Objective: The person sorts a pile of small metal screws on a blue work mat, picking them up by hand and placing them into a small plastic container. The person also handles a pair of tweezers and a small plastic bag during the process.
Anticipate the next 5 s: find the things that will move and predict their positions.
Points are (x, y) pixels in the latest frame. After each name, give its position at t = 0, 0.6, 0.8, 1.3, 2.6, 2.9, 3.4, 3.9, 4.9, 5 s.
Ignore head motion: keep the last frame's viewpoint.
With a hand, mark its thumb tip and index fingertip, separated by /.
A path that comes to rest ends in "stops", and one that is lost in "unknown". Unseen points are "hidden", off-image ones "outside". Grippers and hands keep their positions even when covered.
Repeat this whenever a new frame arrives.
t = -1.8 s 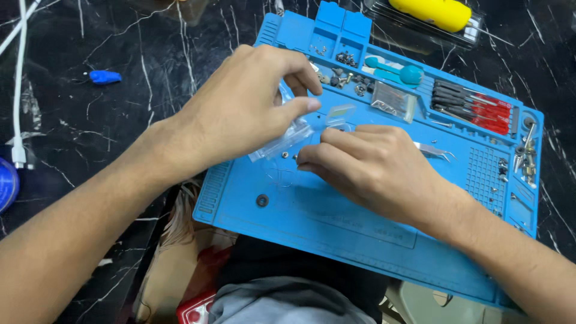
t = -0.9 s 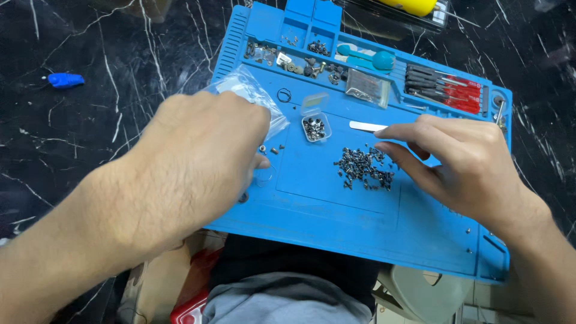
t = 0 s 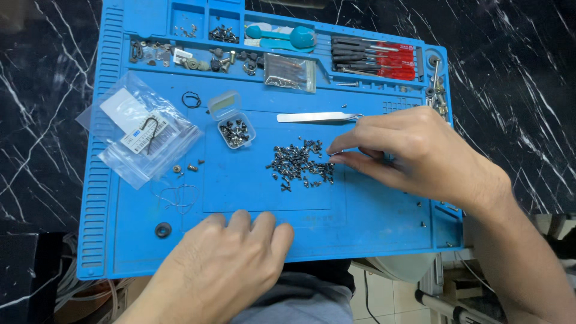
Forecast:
small dark round-head screw: hidden hidden hidden hidden hidden (346, 148) (345, 142) (344, 136) (328, 146) (326, 147)
left hand: (260, 241)/(258, 260) (241, 246)/(246, 254) (246, 244)/(247, 255) (244, 233)/(248, 245) (293, 265)/(247, 241) (249, 138)/(250, 127) (252, 141)/(252, 135) (272, 159)/(270, 152) (271, 159)/(270, 148) (275, 160)/(275, 151)
right hand: (338, 161)/(332, 151) (336, 160)/(333, 150) (328, 167)/(328, 160) (327, 176)/(323, 172) (351, 142)/(346, 135) (355, 156)/(346, 149) (352, 147)/(348, 144) (353, 140)/(346, 133) (339, 145)/(334, 141) (340, 142)/(336, 138)

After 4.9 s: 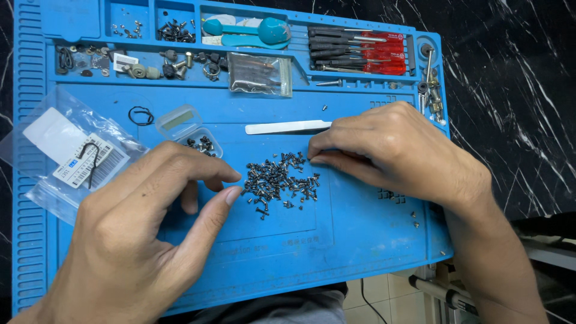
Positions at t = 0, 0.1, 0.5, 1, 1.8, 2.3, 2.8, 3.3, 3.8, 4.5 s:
small dark round-head screw: (304, 168) (301, 170) (291, 180) (288, 183) (259, 172) (242, 170) (182, 130) (192, 133) (177, 126) hidden
left hand: (234, 190)/(232, 178) (238, 192)/(237, 182) (280, 185)/(289, 172) (277, 186)/(287, 182) (252, 173)/(258, 170) (232, 163)/(250, 181) (169, 124)/(176, 136) (176, 131)/(206, 150) (154, 115)/(180, 165) (112, 36)/(133, 54)
right hand: (318, 161)/(313, 155) (319, 158)/(314, 152) (299, 174)/(300, 168) (301, 183)/(293, 172) (294, 169)/(320, 161) (294, 167)/(322, 155) (304, 150)/(321, 141) (309, 143)/(323, 131) (309, 146)/(320, 132) (303, 149)/(318, 137)

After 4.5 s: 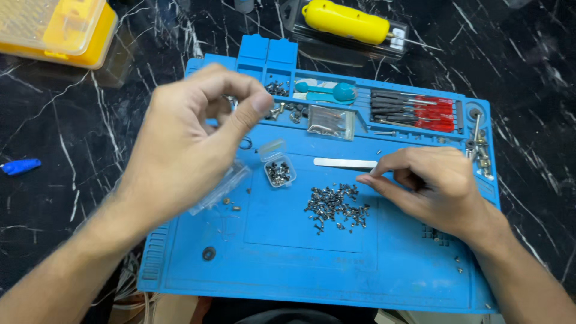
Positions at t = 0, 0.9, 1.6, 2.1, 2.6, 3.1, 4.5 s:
left hand: (267, 99)/(268, 107) (327, 157)/(328, 140) (312, 204)/(300, 214) (302, 199)/(292, 204) (319, 199)/(311, 197) (335, 189)/(327, 186) (334, 191)/(326, 187)
right hand: (362, 183)/(376, 175) (361, 181)/(368, 172) (361, 184)/(365, 178) (358, 188)/(363, 181) (358, 187)/(361, 180) (360, 187)/(364, 180) (371, 188)/(359, 182)

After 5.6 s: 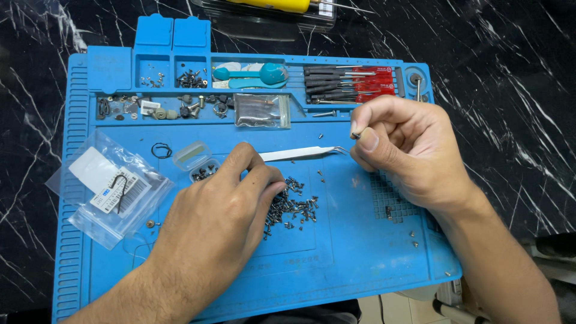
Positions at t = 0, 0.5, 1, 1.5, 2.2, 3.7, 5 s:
silver curved tweezers: (301, 152) (301, 152) (301, 152) (294, 152) (294, 147) (303, 136) (311, 132)
small black screw: (356, 135) (307, 164) (294, 167) (192, 81) hidden hidden hidden
left hand: (278, 188)/(272, 179) (294, 173)/(295, 169) (279, 163)/(290, 157) (183, 84)/(179, 83) (252, 119)/(249, 100) (188, 74)/(184, 70) (290, 180)/(291, 157)
right hand: (361, 139)/(356, 136) (317, 164)/(311, 159) (308, 172)/(293, 162) (304, 168)/(300, 162) (294, 163)/(295, 154) (322, 139)/(321, 131) (323, 177)/(320, 169)

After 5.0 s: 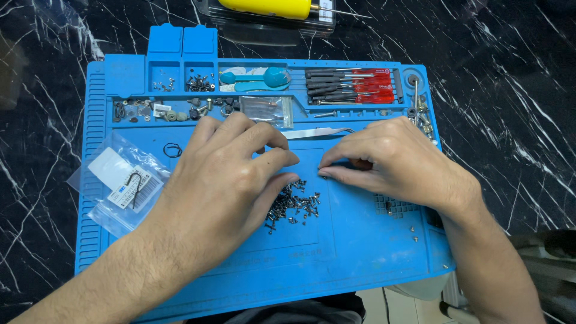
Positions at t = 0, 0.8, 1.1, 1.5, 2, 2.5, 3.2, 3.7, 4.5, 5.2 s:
small silver screw: (323, 176) (328, 179) (328, 179) (324, 178) (321, 166) (193, 77) hidden hidden hidden hidden
tiny metal screw: hidden hidden hidden hidden hidden hidden (321, 177) (329, 157) (333, 182) (291, 130)
left hand: (291, 178)/(292, 157) (327, 180)/(331, 181) (325, 180)/(326, 183) (322, 180)/(325, 181) (315, 169)/(323, 177) (184, 75)/(186, 79) (222, 85)/(217, 71) (315, 174)/(324, 161) (328, 183)/(332, 183) (284, 134)/(291, 132)
right hand: (323, 175)/(320, 168) (334, 187)/(331, 170) (332, 194)/(332, 170) (332, 193)/(333, 168) (331, 186)/(329, 159) (321, 173)/(318, 164) (325, 184)/(322, 179) (331, 161)/(334, 150) (340, 188)/(346, 154) (336, 181)/(344, 150)

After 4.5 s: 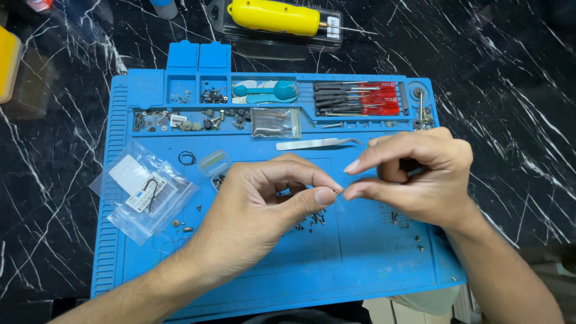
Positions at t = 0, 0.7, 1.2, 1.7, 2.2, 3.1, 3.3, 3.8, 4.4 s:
tiny metal screw: (338, 192) (299, 141) (214, 92) hidden hidden hidden hidden hidden hidden
tiny dark screw: hidden hidden hidden (310, 190) (306, 185) (314, 170) (316, 170) (322, 167) (337, 185)
left hand: (334, 192)/(338, 193) (292, 145)/(299, 143) (206, 91)/(210, 91) (289, 156)/(296, 143) (303, 179)/(310, 161) (319, 176)/(323, 178) (320, 178)/(322, 178) (321, 172)/(322, 173) (329, 185)/(337, 183)
right hand: (345, 198)/(351, 164) (341, 190)/(349, 160) (314, 187)/(311, 178) (317, 197)/(309, 190) (315, 192)/(308, 182) (321, 172)/(323, 165) (323, 173)/(325, 165) (340, 164)/(341, 152) (344, 159)/(348, 141)

